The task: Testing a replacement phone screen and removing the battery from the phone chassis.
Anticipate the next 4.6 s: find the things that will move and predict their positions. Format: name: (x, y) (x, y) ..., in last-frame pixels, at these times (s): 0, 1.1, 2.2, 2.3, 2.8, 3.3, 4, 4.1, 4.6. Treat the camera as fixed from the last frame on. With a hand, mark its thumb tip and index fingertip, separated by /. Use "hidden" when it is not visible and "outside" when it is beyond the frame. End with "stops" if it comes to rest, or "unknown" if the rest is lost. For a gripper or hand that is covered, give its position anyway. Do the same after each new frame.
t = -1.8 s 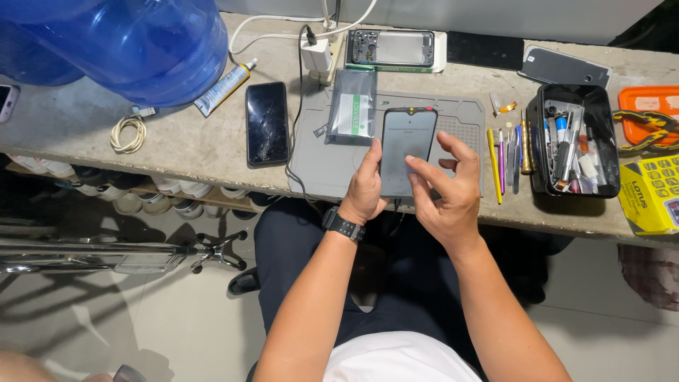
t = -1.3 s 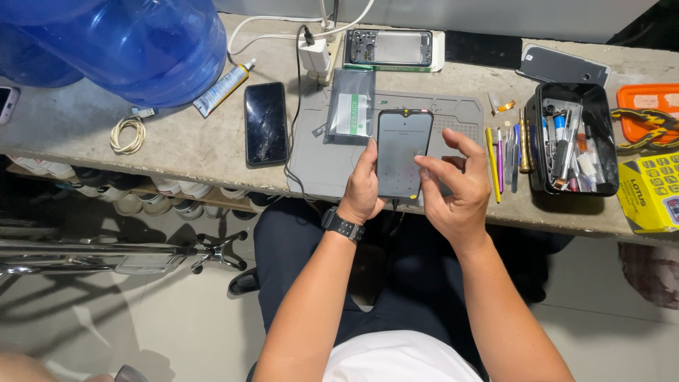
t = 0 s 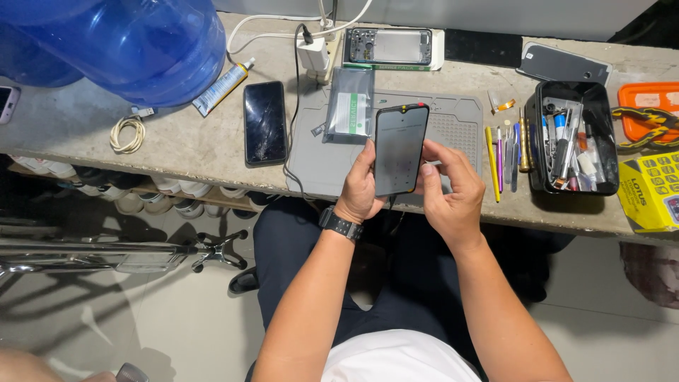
smartphone with exposed battery and circuit board: (400, 150) (398, 172) (350, 139) (348, 139) (356, 144) (372, 143) (376, 142) (376, 142) (383, 136)
left hand: (373, 141)/(410, 132) (375, 151)/(416, 170) (319, 131)/(370, 115) (317, 132)/(369, 114) (322, 139)/(378, 117) (338, 140)/(392, 135) (339, 137)/(398, 143) (340, 139)/(398, 143) (352, 133)/(399, 130)
right hand: (430, 162)/(428, 141) (475, 180)/(402, 154) (382, 201)/(388, 172) (375, 203)/(388, 173) (369, 198)/(374, 190) (379, 194)/(380, 192) (381, 192)/(381, 188) (381, 194)/(382, 188) (387, 188)/(388, 184)

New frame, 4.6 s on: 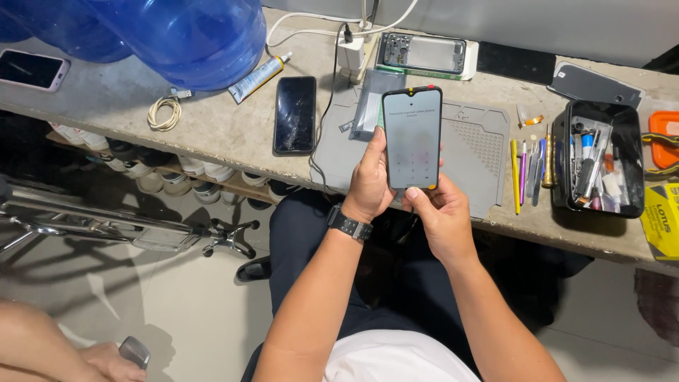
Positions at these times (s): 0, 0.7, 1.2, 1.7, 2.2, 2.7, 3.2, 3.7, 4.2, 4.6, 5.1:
smartphone with exposed battery and circuit board: (412, 138) (414, 137) (413, 136) (368, 151) (373, 145) (383, 131) (375, 131) (378, 132) (425, 162) stops
left hand: (383, 132)/(429, 133) (384, 126)/(420, 121) (387, 133)/(405, 123) (364, 135)/(380, 117) (381, 148)/(388, 118) (419, 172)/(404, 127) (409, 167)/(392, 122) (406, 180)/(396, 137) (423, 172)/(439, 169) (394, 152)/(440, 168) (399, 148)/(442, 157)
right hand: (409, 189)/(411, 185) (413, 186)/(415, 181) (414, 183)/(416, 179) (407, 193)/(400, 175) (402, 189)/(405, 184) (411, 180)/(417, 179) (406, 186)/(408, 176) (463, 214)/(454, 202) (510, 277)/(499, 266) (483, 273)/(485, 255) (468, 243)/(458, 227)

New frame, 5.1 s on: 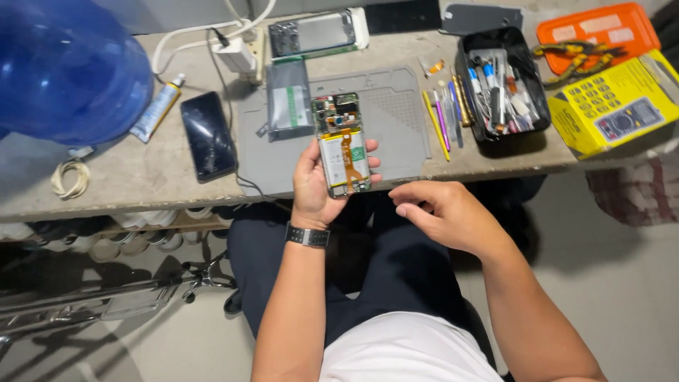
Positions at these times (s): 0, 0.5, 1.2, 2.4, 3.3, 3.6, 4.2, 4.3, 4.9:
smartphone with exposed battery and circuit board: (342, 144) (333, 131) (337, 134) stops
left hand: (312, 137)/(357, 132) (304, 114)/(349, 111) (309, 115)/(349, 119) (317, 109)/(360, 126) (314, 112)/(361, 123) (318, 112)/(364, 121) (315, 111)/(362, 122) (315, 111)/(362, 122) (318, 114)/(355, 123)
right hand: (403, 207)/(391, 195) (350, 117)/(343, 108) (346, 115)/(336, 117) (355, 122)/(350, 120) (362, 124)/(354, 118) (363, 125)/(356, 120) (364, 128)/(359, 113) (365, 125)/(361, 113) (355, 122)/(345, 121)

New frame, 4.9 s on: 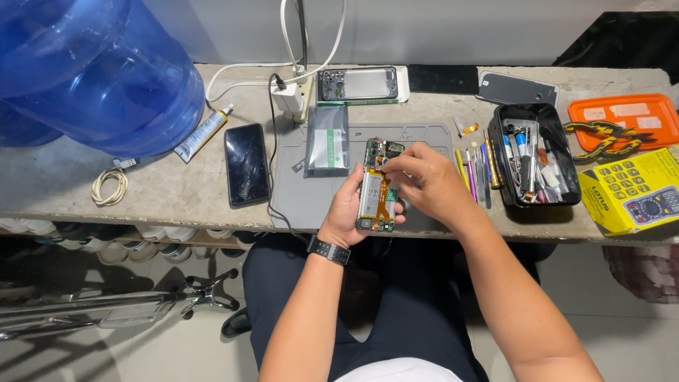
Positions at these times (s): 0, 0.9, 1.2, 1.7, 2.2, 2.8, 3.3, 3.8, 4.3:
left hand: (361, 161)/(394, 174) (367, 160)/(401, 183) (366, 159)/(401, 184) (371, 170)/(400, 175) (395, 187)/(407, 185) (395, 187)/(407, 184) (388, 184)/(397, 179) (400, 205)/(401, 182) (399, 211)/(402, 183)
right hand: (395, 174)/(386, 172) (397, 178)/(394, 174) (397, 178)/(396, 172) (398, 190)/(393, 176) (412, 159)/(403, 170) (410, 159)/(403, 172) (417, 197)/(393, 194) (408, 181)/(398, 174) (405, 181)/(397, 176)

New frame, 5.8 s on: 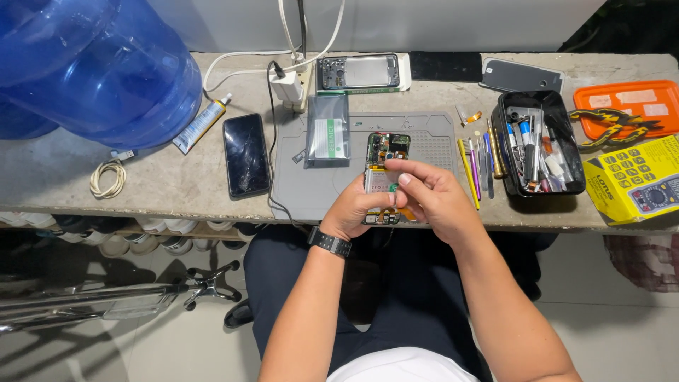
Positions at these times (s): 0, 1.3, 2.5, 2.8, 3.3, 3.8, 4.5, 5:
smartphone with exposed battery and circuit board: (385, 178) (385, 178) (381, 176) (378, 175) (369, 170) (383, 177) (388, 176) (379, 177)
left hand: (399, 200)/(398, 174) (397, 203)/(398, 172) (357, 153)/(404, 172) (353, 152)/(402, 167) (341, 152)/(391, 160) (357, 162)/(403, 170) (367, 176)/(401, 166) (355, 173)/(401, 171)
right hand: (402, 180)/(389, 163) (407, 181)/(389, 163) (427, 169)/(419, 165) (423, 176)/(414, 171) (408, 203)/(400, 199) (418, 173)/(412, 157) (410, 197)/(402, 189) (410, 200)/(400, 203)

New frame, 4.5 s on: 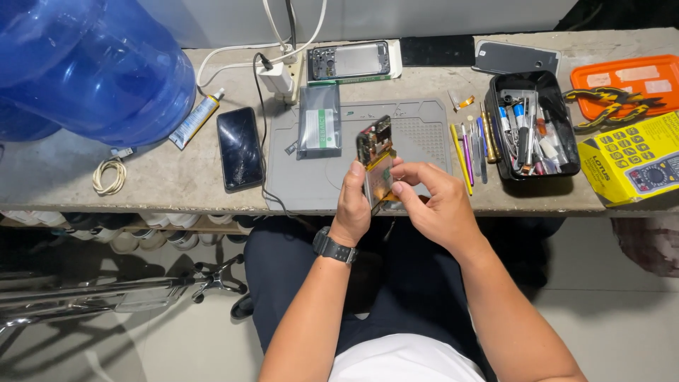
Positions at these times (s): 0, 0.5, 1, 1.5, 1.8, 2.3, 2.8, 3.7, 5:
smartphone with exposed battery and circuit board: (378, 163) (369, 165) (356, 164) (370, 162) (375, 161) (377, 166) (381, 166) (371, 173) (382, 169)
left hand: (356, 164)/(391, 154) (343, 161)/(390, 158) (331, 161)/(374, 154) (359, 173)/(371, 137) (366, 178)/(372, 136) (365, 173)/(378, 139) (373, 178)/(384, 141) (344, 160)/(395, 167) (361, 157)/(397, 164)
right hand: (397, 183)/(389, 175) (397, 187)/(387, 190) (405, 177)/(405, 161) (381, 183)/(378, 174) (387, 180)/(391, 152) (399, 177)/(390, 178) (395, 179)/(396, 169) (397, 182)/(395, 185) (406, 184)/(407, 189)

